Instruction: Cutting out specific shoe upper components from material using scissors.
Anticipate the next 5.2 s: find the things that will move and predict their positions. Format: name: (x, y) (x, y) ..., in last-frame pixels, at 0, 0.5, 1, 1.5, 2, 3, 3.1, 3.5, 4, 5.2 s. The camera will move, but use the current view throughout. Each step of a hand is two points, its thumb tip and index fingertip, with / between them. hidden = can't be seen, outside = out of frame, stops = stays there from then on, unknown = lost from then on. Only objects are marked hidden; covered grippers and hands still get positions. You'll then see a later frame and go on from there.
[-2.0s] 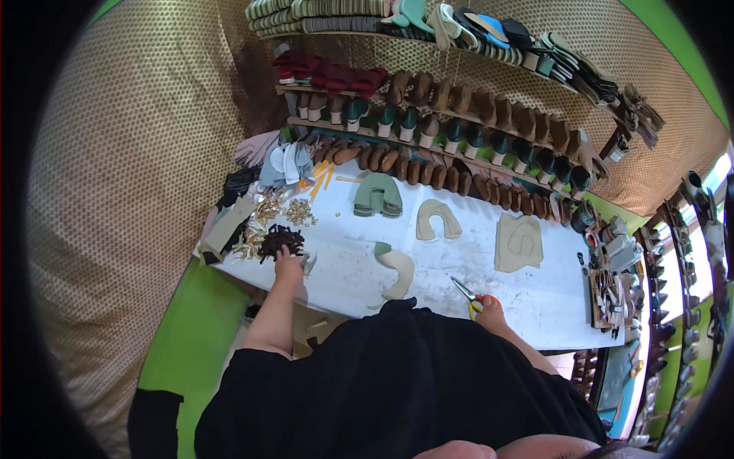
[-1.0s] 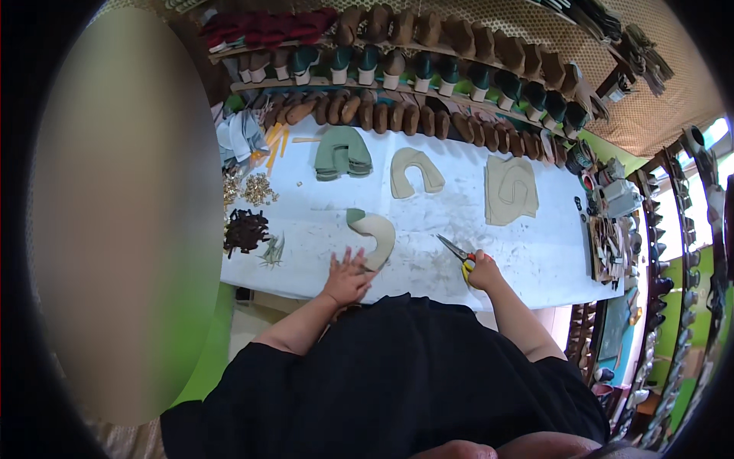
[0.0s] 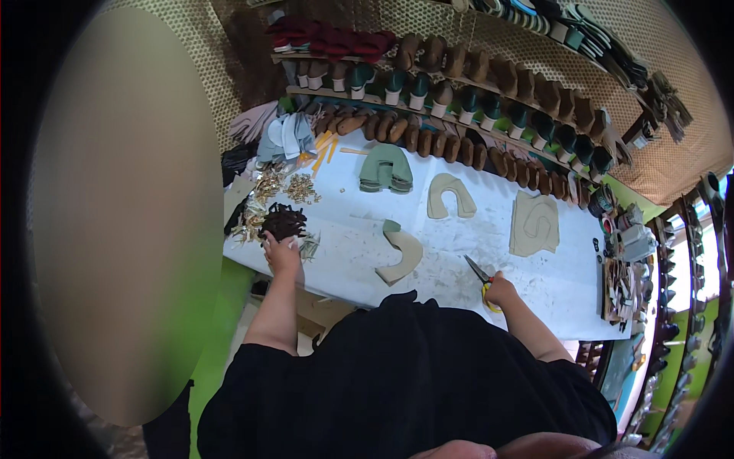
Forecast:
scissors with red and yellow handles: (485, 279) (486, 279) (486, 281) (493, 304) (493, 304) (493, 304) (493, 304) (493, 304) (493, 304) (487, 286)
U-shaped beige shoe upper piece: (411, 247) (411, 247) (428, 221) (440, 249) (428, 237) (419, 229) (426, 213) (419, 203) (415, 215) (370, 243)
left hand: (297, 244)/(294, 240) (377, 239)/(376, 225) (417, 227)/(417, 222) (435, 235)/(435, 227) (408, 234)/(405, 225) (421, 226)/(412, 214) (414, 213)/(406, 203) (393, 200)/(382, 197) (379, 214)/(371, 211) (387, 281)/(381, 247)
right hand: (490, 294)/(499, 282) (489, 293)/(499, 282) (488, 297)/(500, 285) (473, 215)/(440, 232) (441, 244)/(423, 235) (444, 254)/(448, 240) (451, 253)/(457, 242) (467, 236)/(471, 236) (463, 238)/(469, 232) (499, 300)/(509, 288)

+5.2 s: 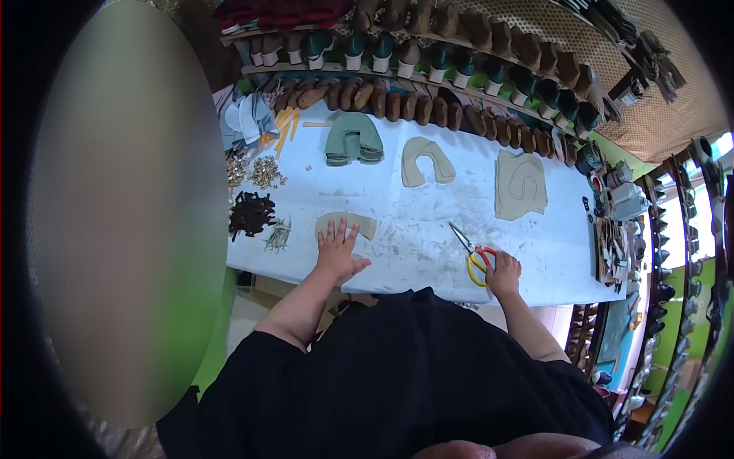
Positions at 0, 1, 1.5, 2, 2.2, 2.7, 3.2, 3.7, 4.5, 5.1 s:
scissors with red and yellow handles: (474, 252) (410, 263) (402, 254) (403, 252) (403, 249) (400, 249) (401, 249) (398, 259) (425, 227) (425, 227)
U-shaped beige shoe upper piece: (343, 220) (338, 221) (335, 222) hidden hidden hidden hidden hidden (334, 220) (364, 200)
left hand: (366, 259)/(355, 224) (351, 253)/(340, 227) (350, 254)/(341, 228) unknown
right hand: (488, 267)/(498, 253) (412, 258)/(415, 274) (403, 254)/(415, 267) (400, 258)/(418, 266) (401, 256)/(417, 263) (398, 255)/(413, 264) (397, 255)/(416, 262) (398, 267)/(415, 260) (384, 235)/(389, 217) (385, 179)/(391, 179)

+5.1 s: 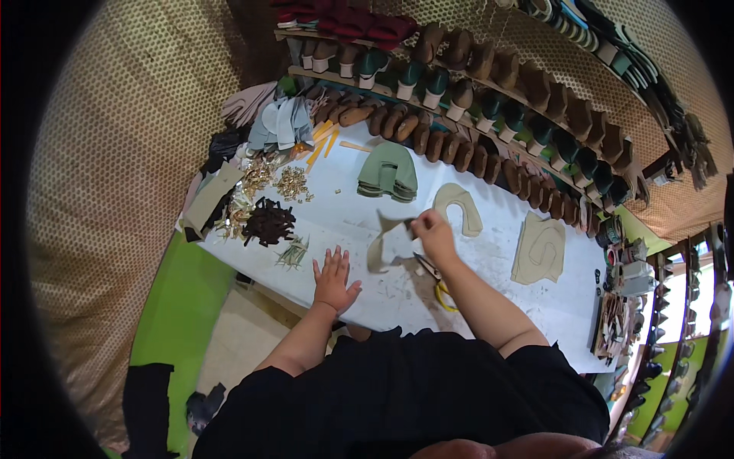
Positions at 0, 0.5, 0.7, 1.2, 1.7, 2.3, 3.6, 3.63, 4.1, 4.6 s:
U-shaped beige shoe upper piece: (390, 240) (451, 197) (450, 196) (459, 194) (450, 197) (448, 195) (458, 195) stops
left hand: (360, 284)/(347, 252) (359, 284)/(347, 256) (359, 283)/(349, 256) (358, 284)/(349, 257) (354, 284)/(347, 257) (354, 285)/(348, 258) (350, 282)/(344, 256) (350, 282)/(344, 256) (353, 276)/(351, 247) (344, 258)/(341, 243)
right hand: (415, 223)/(421, 224) (479, 226)/(485, 224) (451, 218)/(465, 207) (437, 224)/(432, 210) (461, 197)/(464, 188) (453, 196)/(462, 183) (451, 278)/(458, 250) (454, 280)/(462, 254) unknown

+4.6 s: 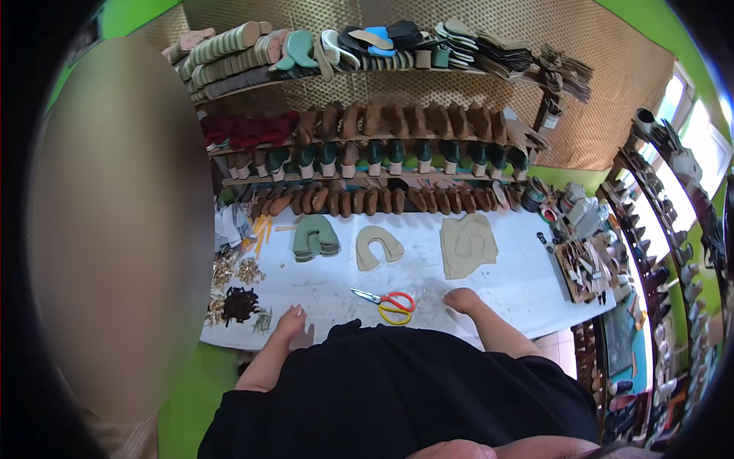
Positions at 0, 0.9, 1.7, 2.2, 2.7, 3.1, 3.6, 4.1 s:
scissors with red and yellow handles: (383, 302) (383, 302) (383, 302) (383, 302) (383, 302) (383, 302) (383, 302) (408, 309)
beige sheet with traced outline: (469, 244) (465, 241) (466, 237) (471, 232) (408, 256) (339, 301) stops
left hand: (305, 318)/(300, 308) (307, 358)/(301, 347) (303, 360)/(296, 348) (305, 359)/(293, 342) (308, 357)/(293, 334) (304, 363)/(296, 336) (303, 361)/(295, 337) (305, 353)/(293, 334)
right hand: (443, 302)/(445, 293) (444, 278)/(454, 260) (464, 250)/(464, 253) (487, 220)/(482, 218) (397, 235)/(397, 233) (342, 320)/(350, 301) (403, 315)/(404, 298) (426, 324)/(428, 319)

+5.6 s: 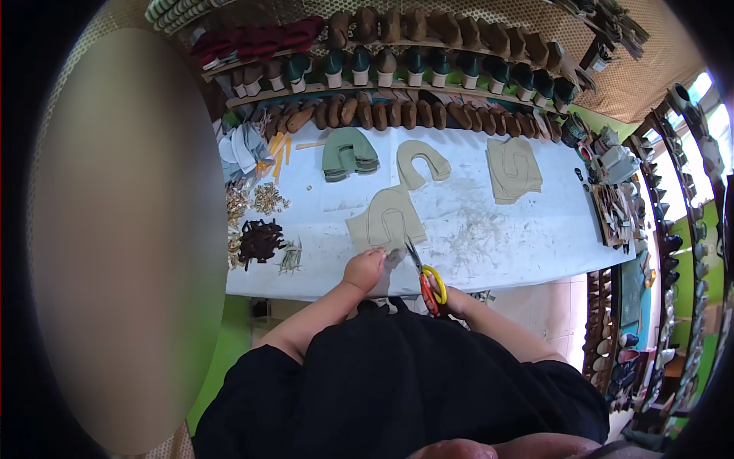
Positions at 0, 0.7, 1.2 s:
left hand: (384, 259)/(384, 251) (393, 271)/(395, 258) (393, 273)/(396, 261)

